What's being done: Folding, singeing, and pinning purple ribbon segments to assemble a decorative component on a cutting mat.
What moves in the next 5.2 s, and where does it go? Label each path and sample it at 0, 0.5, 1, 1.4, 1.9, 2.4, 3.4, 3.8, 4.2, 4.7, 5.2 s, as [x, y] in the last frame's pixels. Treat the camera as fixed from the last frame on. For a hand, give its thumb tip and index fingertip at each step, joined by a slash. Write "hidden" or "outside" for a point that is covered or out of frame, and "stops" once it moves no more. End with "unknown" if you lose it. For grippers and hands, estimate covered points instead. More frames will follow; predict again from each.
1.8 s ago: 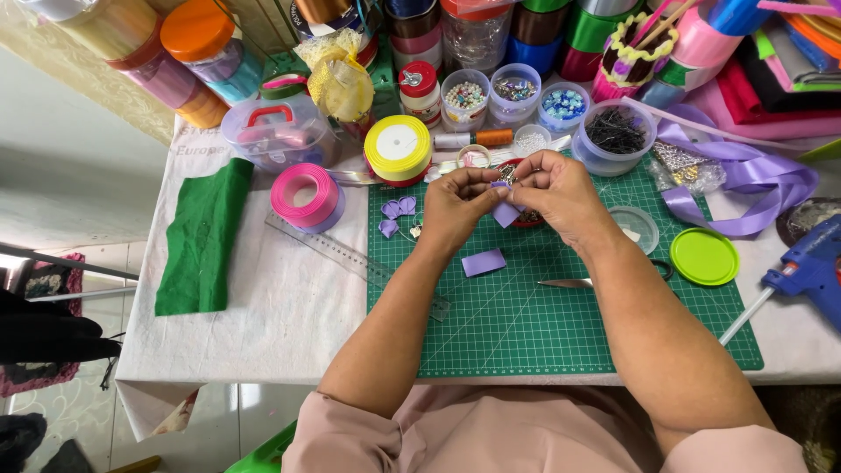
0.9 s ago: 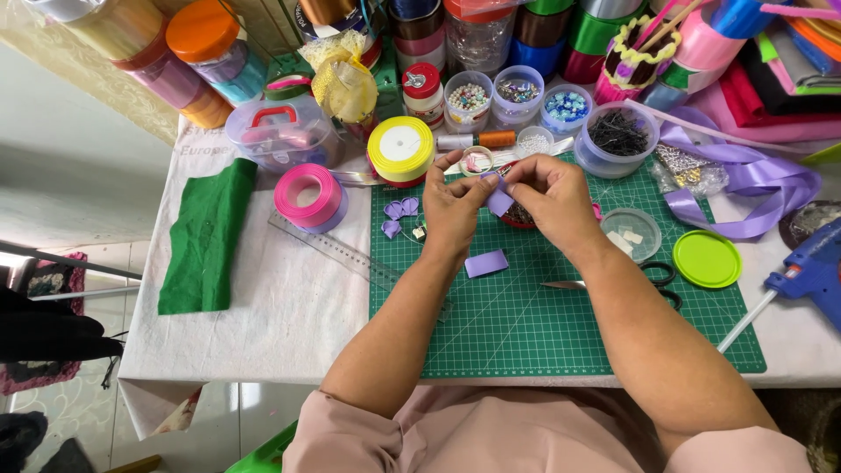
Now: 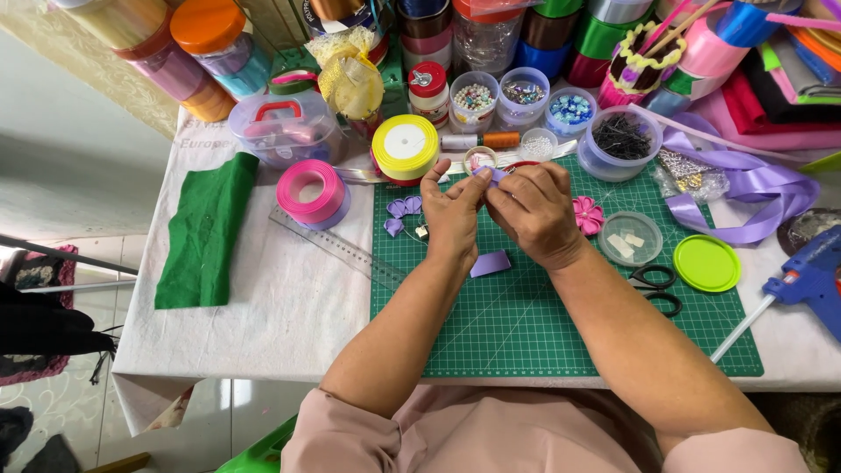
small folded purple ribbon piece: [493, 176] [492, 176] [493, 178] [500, 184] [502, 194] [501, 192] [505, 184] [505, 184] [511, 200] [511, 207] [512, 219]
left hand: [488, 170]/[448, 162] [490, 172]/[451, 163] [495, 175]/[460, 166] [500, 182]/[471, 160] [499, 188]/[473, 152] [492, 179]/[478, 151] [506, 196]/[475, 143] [508, 194]/[475, 137] [508, 208]/[480, 155] [508, 214]/[487, 158] [515, 227]/[498, 167]
right hand: [482, 189]/[491, 195] [497, 181]/[501, 183] [493, 187]/[500, 183] [498, 191]/[510, 172] [501, 200]/[512, 176] [505, 195]/[516, 174] [505, 190]/[512, 173] [502, 194]/[508, 176] [503, 212]/[504, 191] [510, 210]/[507, 193] [511, 222]/[507, 185]

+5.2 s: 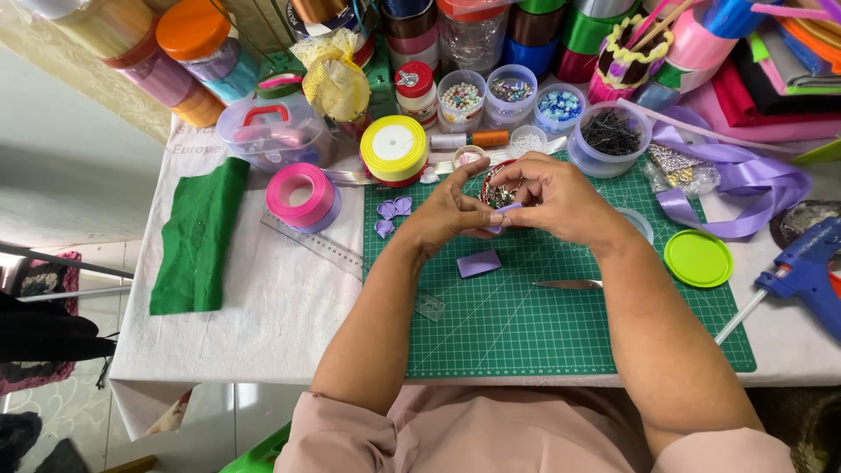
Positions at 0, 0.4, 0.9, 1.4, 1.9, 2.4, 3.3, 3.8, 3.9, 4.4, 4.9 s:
small folded purple ribbon piece: [501, 217] [508, 211] [510, 170] [512, 198] [510, 176] stops
left hand: [504, 226]/[487, 165] [507, 216]/[493, 161] [502, 184]/[461, 134] [507, 206]/[477, 141] [512, 192]/[468, 135] [511, 188]/[462, 136] [511, 187]/[468, 143] [508, 185]/[466, 141] [508, 186]/[466, 140] [509, 187]/[467, 138] [511, 193]/[465, 138]
right hand: [500, 220]/[495, 183] [506, 218]/[500, 174] [500, 174]/[505, 170] [501, 190]/[507, 186] [501, 183]/[510, 178] [499, 171]/[504, 170] stops

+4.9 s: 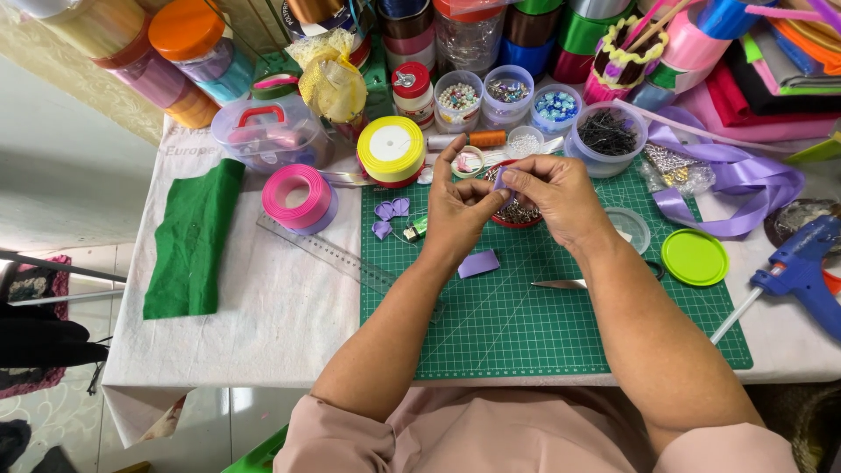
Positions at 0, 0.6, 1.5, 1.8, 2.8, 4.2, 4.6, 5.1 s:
small folded purple ribbon piece: [502, 179] [505, 182] [501, 178] [501, 177] [499, 177] [501, 183] [502, 186] [503, 198]
left hand: [509, 193]/[463, 139] [510, 195]/[468, 141] [504, 191]/[468, 140] [506, 189]/[491, 157] [510, 187]/[501, 173] [509, 191]/[501, 181] [510, 194]/[503, 183] [506, 199]/[503, 188]

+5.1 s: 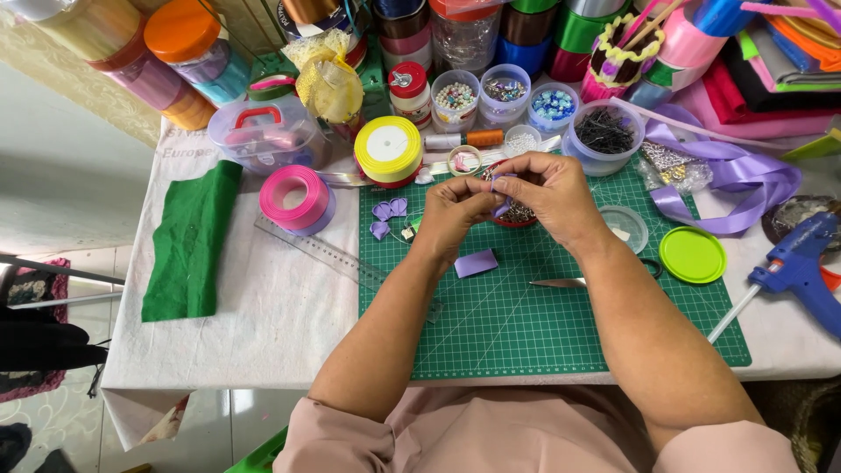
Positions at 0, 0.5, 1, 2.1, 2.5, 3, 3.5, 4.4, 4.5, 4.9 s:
small folded purple ribbon piece: [501, 197] [498, 203] [495, 184] [505, 184] [509, 173] [484, 188] stops
left hand: [504, 198]/[500, 187] [504, 201]/[500, 190] [503, 194]/[496, 181] [512, 198]/[494, 153] [472, 170]/[476, 152] [476, 180]/[461, 146] [479, 191]/[455, 145] [478, 187]/[484, 170] stops
right hand: [490, 182]/[494, 172] [493, 181]/[493, 180] [498, 176]/[499, 167] [502, 170]/[505, 170] [509, 159]/[511, 161] [470, 200]/[487, 210] [469, 201]/[475, 211] [479, 187]/[481, 185] stops

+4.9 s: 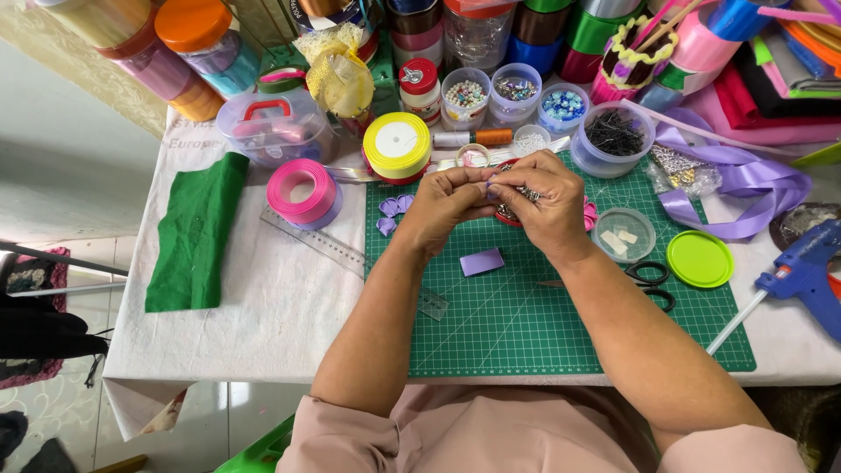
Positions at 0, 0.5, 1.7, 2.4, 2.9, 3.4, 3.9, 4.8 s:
small folded purple ribbon piece: [491, 187] [500, 179] [502, 173] [499, 173] [500, 169] [502, 169] [505, 172] [503, 223]
left hand: [486, 190]/[496, 175] [494, 195]/[500, 163] [502, 182]/[498, 170] [498, 177]/[493, 166] [496, 174]/[490, 157] [497, 178]/[492, 148] [500, 181]/[497, 148] [503, 220]/[517, 173]
right hand: [490, 181]/[491, 177] [490, 179]/[500, 164] [504, 171]/[510, 169] [506, 168]/[507, 168] [508, 167]/[509, 164] [510, 167]/[510, 166] [507, 172]/[512, 174] [507, 217]/[500, 206]

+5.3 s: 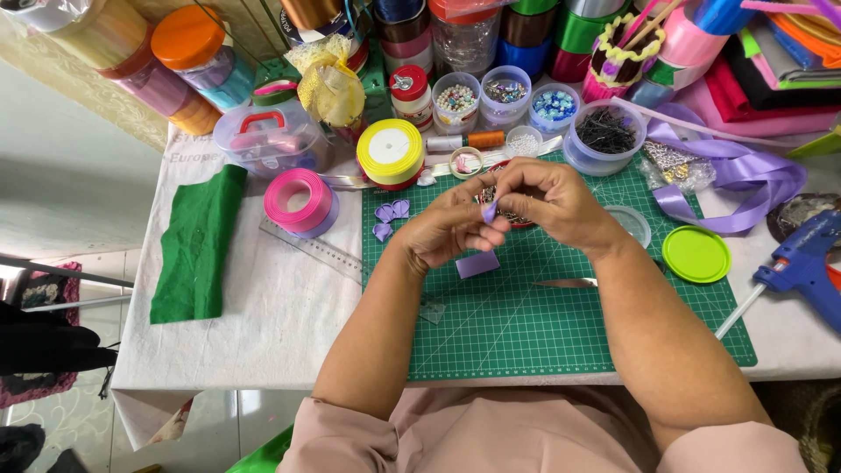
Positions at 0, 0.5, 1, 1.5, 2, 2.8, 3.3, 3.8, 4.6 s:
small folded purple ribbon piece: [490, 210] [495, 182] [491, 184] [488, 181] [489, 181] [494, 180] [498, 172] stops
left hand: [492, 207]/[506, 176] [502, 190]/[494, 172] [494, 188]/[490, 173] [489, 181]/[485, 169] [490, 182]/[487, 171] [487, 176]/[486, 169] [506, 192]/[483, 152] [501, 186]/[488, 157] [498, 184]/[485, 153]
right hand: [492, 201]/[492, 200] [502, 183]/[501, 183] [497, 184]/[497, 183] [498, 177]/[495, 177] [497, 178]/[497, 178] [499, 174]/[501, 175] [505, 166]/[505, 167] stops

